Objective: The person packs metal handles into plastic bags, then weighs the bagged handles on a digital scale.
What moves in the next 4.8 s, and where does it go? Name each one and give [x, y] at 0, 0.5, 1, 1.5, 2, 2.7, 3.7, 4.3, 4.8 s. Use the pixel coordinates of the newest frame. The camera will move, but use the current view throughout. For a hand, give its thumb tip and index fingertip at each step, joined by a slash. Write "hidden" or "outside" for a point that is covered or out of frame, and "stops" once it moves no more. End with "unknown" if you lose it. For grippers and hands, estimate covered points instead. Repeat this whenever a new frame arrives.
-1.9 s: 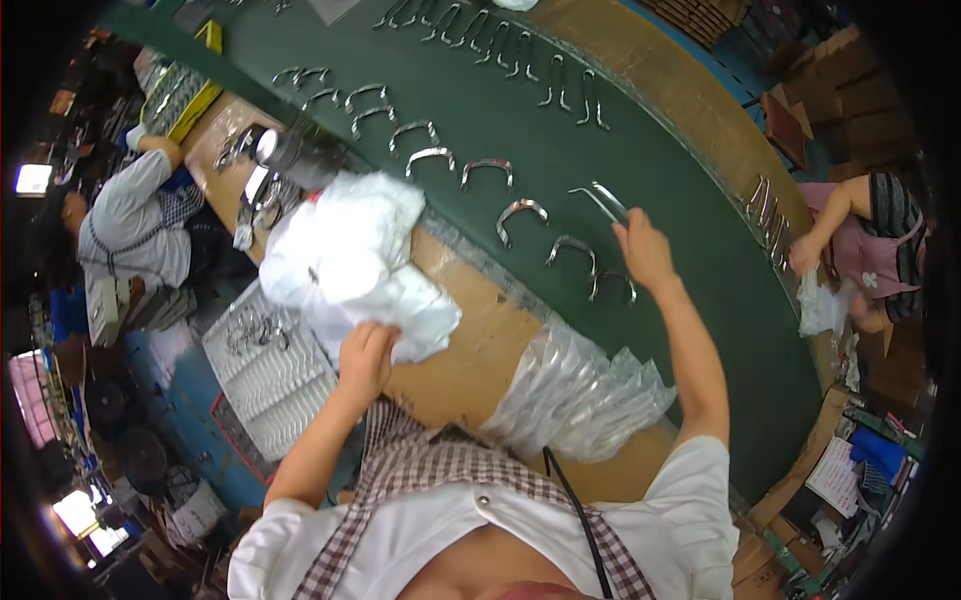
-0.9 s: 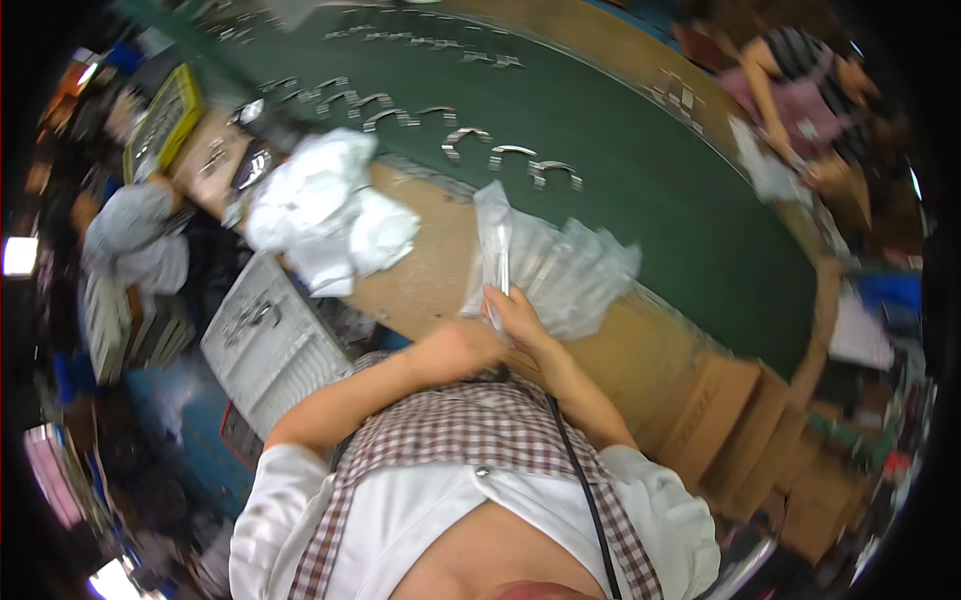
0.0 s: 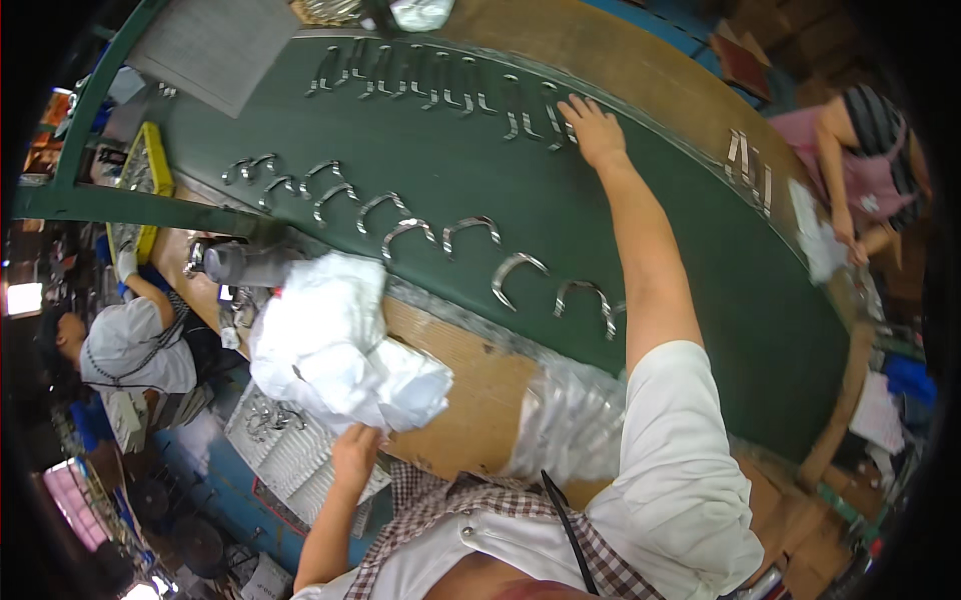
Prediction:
long chrome handle: [557, 117] [580, 241] [546, 491] [618, 456] hidden hidden hidden hidden hidden
bunch of bagged long handles: [571, 423] [571, 423] [571, 423] [571, 423] [603, 413] [671, 325] [666, 125] stops
wooden stool with metal legs: hidden hidden hidden hidden hidden hidden hidden [438, 566] [432, 544]
curved chrome handle: [586, 297] [586, 297] [586, 297] [586, 297] [586, 297] [586, 297] [586, 297] [614, 315] [592, 386]
clear plastic bag: hidden [403, 411] [539, 474] [607, 429] hidden hidden hidden hidden hidden
left hand: [378, 441]/[375, 436] [413, 414]/[404, 416] [530, 464]/[527, 462] [589, 517]/[594, 515] [550, 399]/[520, 379] [670, 309]/[659, 283] [587, 193]/[582, 175] [441, 497]/[437, 498] [471, 516]/[470, 512]
right hand: [581, 128]/[567, 106] [580, 258]/[587, 240] [561, 477]/[537, 475] [620, 432]/[613, 420] [655, 400]/[652, 396] [679, 315]/[673, 300] [670, 256]/[681, 227] [586, 323]/[592, 285] [582, 403]/[586, 369]

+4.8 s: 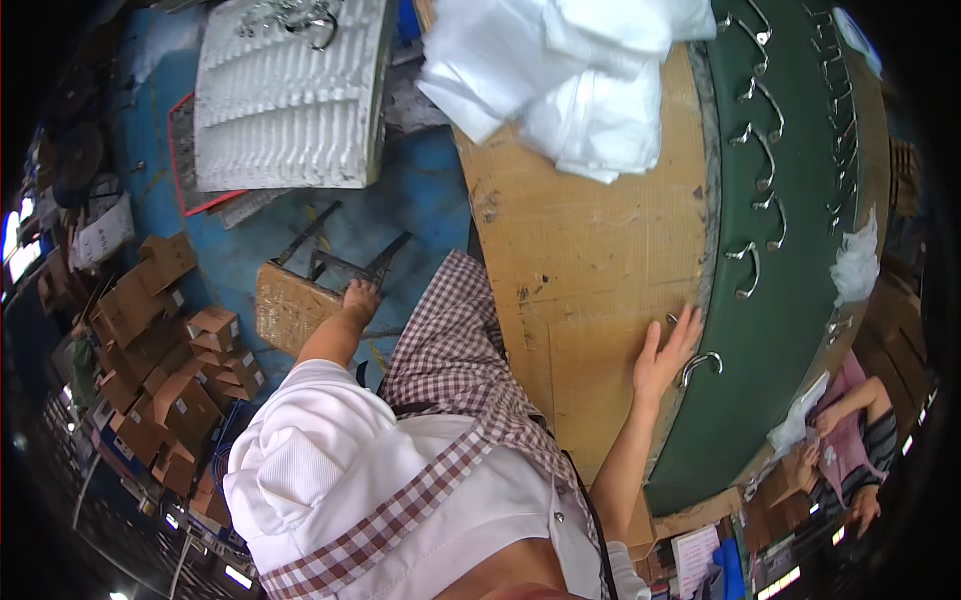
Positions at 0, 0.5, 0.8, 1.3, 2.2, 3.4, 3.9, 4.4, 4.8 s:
wooden stool with metal legs: [308, 300] [299, 301] [327, 281] hidden hidden hidden hidden hidden hidden
curved chrome handle: [703, 364] [703, 364] [703, 364] [697, 360] [626, 401] [643, 269] [657, 304] [635, 266] [637, 278]
curved chrome handle: [674, 321] [644, 353] stops
curved chrome handle: [748, 268] [748, 268] [740, 272] [696, 290] stops
curved chrome handle: hidden [757, 188] [757, 188] [757, 188] [757, 188] [757, 188] [757, 188] [757, 188] [740, 233]
clear plastic bag: hidden hidden hidden hidden hidden [638, 174] [682, 258] [627, 256] [623, 262]
left hand: [374, 302]/[374, 296] [341, 320]/[342, 303] [378, 284]/[377, 275] [464, 184]/[467, 178] [416, 179]/[413, 168] [627, 148]/[638, 150] [626, 263]/[637, 266] [600, 158]/[615, 148] [596, 148]/[600, 138]
right hand: [658, 325]/[690, 307] [720, 323]/[742, 309] [708, 303]/[731, 291] [710, 352]/[720, 359] [650, 374]/[663, 380] [709, 239]/[707, 237] [659, 298]/[665, 301] [612, 254]/[616, 243] [733, 266]/[737, 256]

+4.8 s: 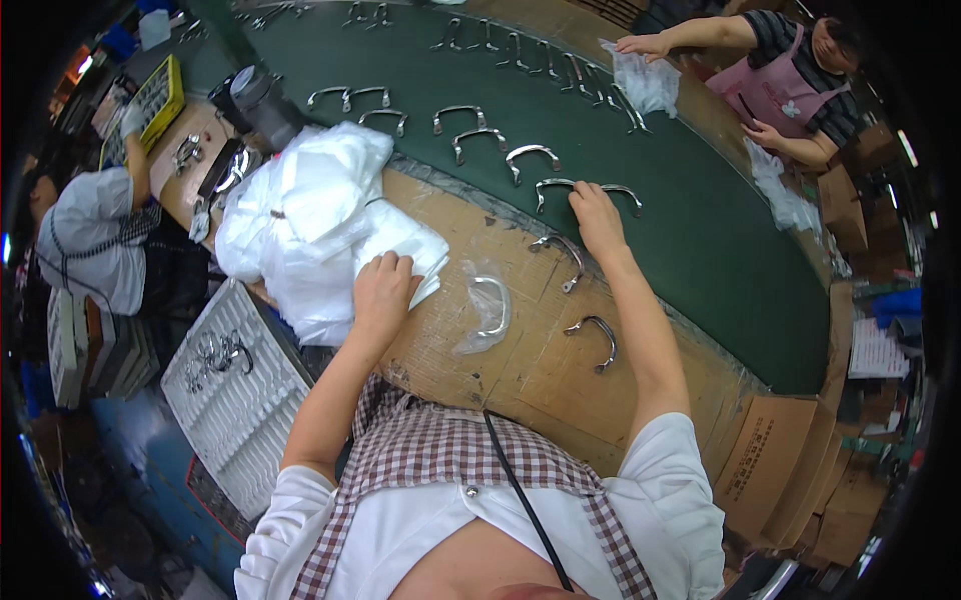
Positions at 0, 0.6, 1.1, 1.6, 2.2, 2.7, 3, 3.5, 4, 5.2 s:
curved chrome handle: [565, 255] [565, 255] [565, 255] [565, 255] [565, 255] [565, 255] [565, 255] [565, 255] [552, 247] [493, 298]
curved chrome handle: [620, 195] [620, 195] [620, 195] [652, 214] [645, 231] [533, 316] [469, 340] [478, 314] hidden hidden
curved chrome handle: [557, 189] [515, 297] [481, 294] hidden hidden hidden hidden hidden hidden hidden
clear plastic bag: hidden [408, 262] [469, 278] hidden hidden hidden hidden hidden hidden hidden
clear plastic bag: hidden hidden hidden hidden [408, 263] [433, 271] [458, 290] [473, 296] hidden hidden
left hand: [411, 276]/[405, 269] [406, 259]/[404, 258] [466, 312]/[464, 311] [396, 276]/[397, 271] [401, 259]/[400, 257] [429, 280]/[433, 275] [433, 294]/[440, 285] [476, 337]/[476, 324] [405, 299]/[410, 288] [435, 284]/[444, 274]
right hand: [582, 209]/[574, 201] [518, 234]/[516, 232] [478, 328]/[485, 327] [621, 223]/[614, 202] [621, 258]/[616, 243] [537, 249]/[535, 248] [488, 279]/[489, 274] [492, 345]/[495, 338] [566, 287]/[554, 275] [523, 247]/[522, 247]

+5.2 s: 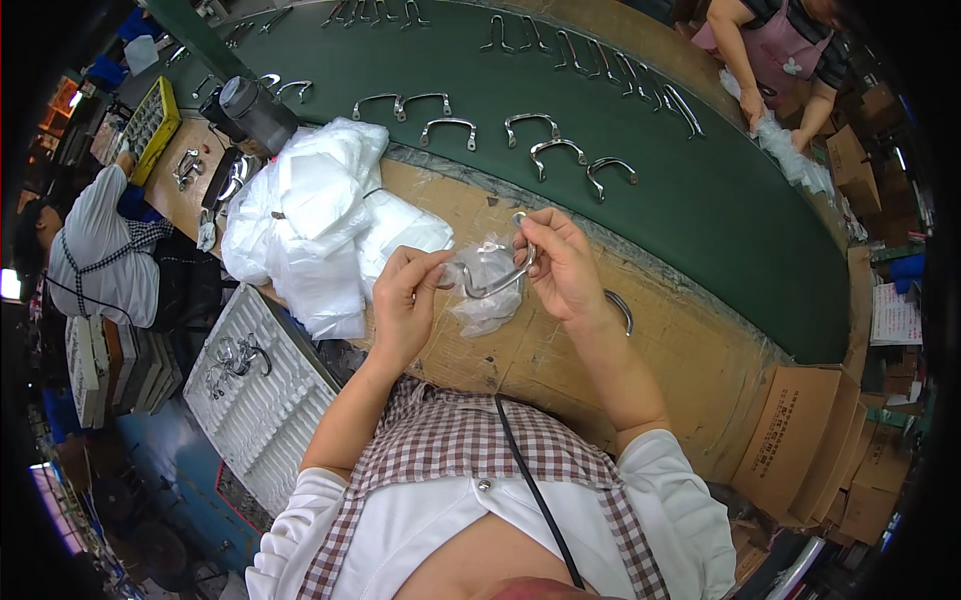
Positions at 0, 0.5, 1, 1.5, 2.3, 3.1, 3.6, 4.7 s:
curved chrome handle: [619, 309] [619, 309] [597, 301] [542, 287] [488, 282] hidden hidden hidden
curved chrome handle: [610, 171] [610, 171] [610, 171] [610, 171] [610, 171] [621, 261] [463, 272] hidden
curved chrome handle: [557, 151] [557, 151] [557, 151] [557, 151] [557, 151] [557, 151] [557, 151] [611, 209]
clear plastic bag: hidden hidden hidden [422, 249] [484, 281] hidden hidden hidden
clear plastic bag: hidden hidden hidden hidden hidden [429, 244] [444, 265] hidden
left hand: [440, 269]/[448, 258] [478, 306]/[477, 302] [410, 263]/[404, 260] [416, 257]/[421, 245] [412, 268]/[415, 256] [433, 254]/[424, 251] [428, 265]/[427, 264] [402, 245]/[401, 239]
right hand: [526, 224]/[526, 224] [489, 314]/[491, 307] [608, 329]/[598, 318] [551, 241]/[549, 237] [497, 292]/[494, 281] [634, 256]/[632, 245] [486, 220]/[486, 227] [625, 252]/[614, 236]

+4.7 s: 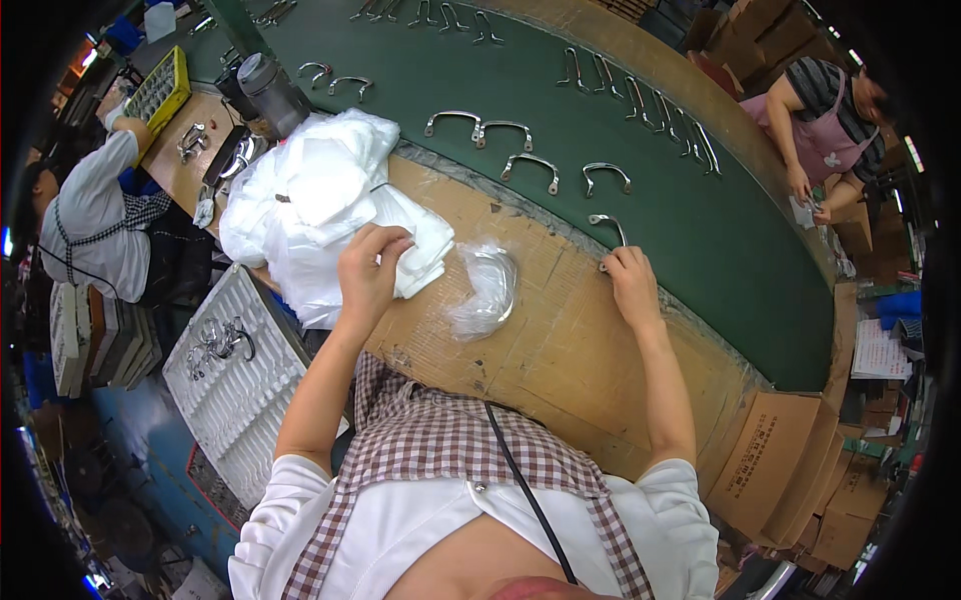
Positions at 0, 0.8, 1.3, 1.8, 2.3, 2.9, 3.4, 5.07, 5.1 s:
curved chrome handle: [610, 228] [491, 271] hidden hidden hidden hidden hidden hidden hidden
curved chrome handle: [607, 174] [607, 174] [607, 174] [607, 174] [607, 174] [607, 236] [487, 295] hidden hidden
curved chrome handle: [532, 167] [532, 167] [557, 180] [484, 271] [482, 277] hidden hidden hidden hidden
curved chrome handle: [505, 130] [505, 130] [505, 130] [505, 130] [505, 130] [505, 130] [505, 130] [490, 271] [481, 267]
clear plastic bag: [416, 247] [479, 278] hidden hidden hidden hidden hidden hidden hidden
clear plastic bag: hidden hidden [419, 256] [452, 266] [474, 267] hidden hidden hidden hidden
left hand: [406, 243]/[405, 236] [455, 277]/[456, 273] [410, 251]/[404, 250] [437, 266]/[436, 264] [415, 262]/[415, 249] [432, 243]/[418, 240] [434, 254]/[437, 251] [457, 273]/[454, 270] [458, 272]/[454, 271]
right hand: [619, 270]/[610, 254] [487, 317]/[490, 310] [576, 213]/[567, 201] [494, 232]/[493, 234] [478, 304]/[465, 285] [633, 252]/[625, 241] [512, 216]/[511, 217] [498, 245]/[494, 245] [494, 255]/[492, 252]

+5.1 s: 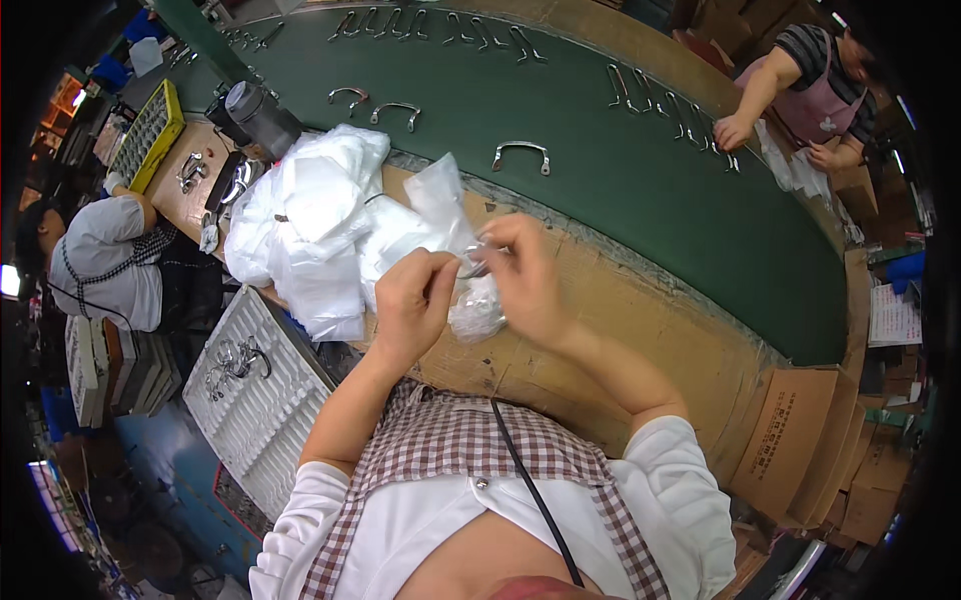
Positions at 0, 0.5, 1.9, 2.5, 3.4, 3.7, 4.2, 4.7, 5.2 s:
clear plastic bag: [441, 206] [461, 261] hidden hidden hidden hidden hidden hidden hidden
bunch of bagged curved handles: [478, 304] [467, 276] [515, 272] [499, 291] [492, 302] [554, 336] [714, 582] [678, 527] hidden
left hand: [452, 267]/[448, 266] [454, 289]/[452, 286] [505, 297]/[503, 279] [498, 318]/[460, 270] [479, 305]/[473, 286] [541, 365]/[544, 337] [558, 407]/[569, 403] [557, 391]/[564, 391] [580, 417]/[583, 412]
right hand: [486, 246]/[483, 244] [501, 268]/[496, 257] [504, 261]/[505, 251] [515, 291]/[522, 265] [511, 322]/[525, 279] [560, 336]/[593, 325] [718, 573]/[726, 578] [672, 527]/[677, 526] [787, 403]/[795, 395]

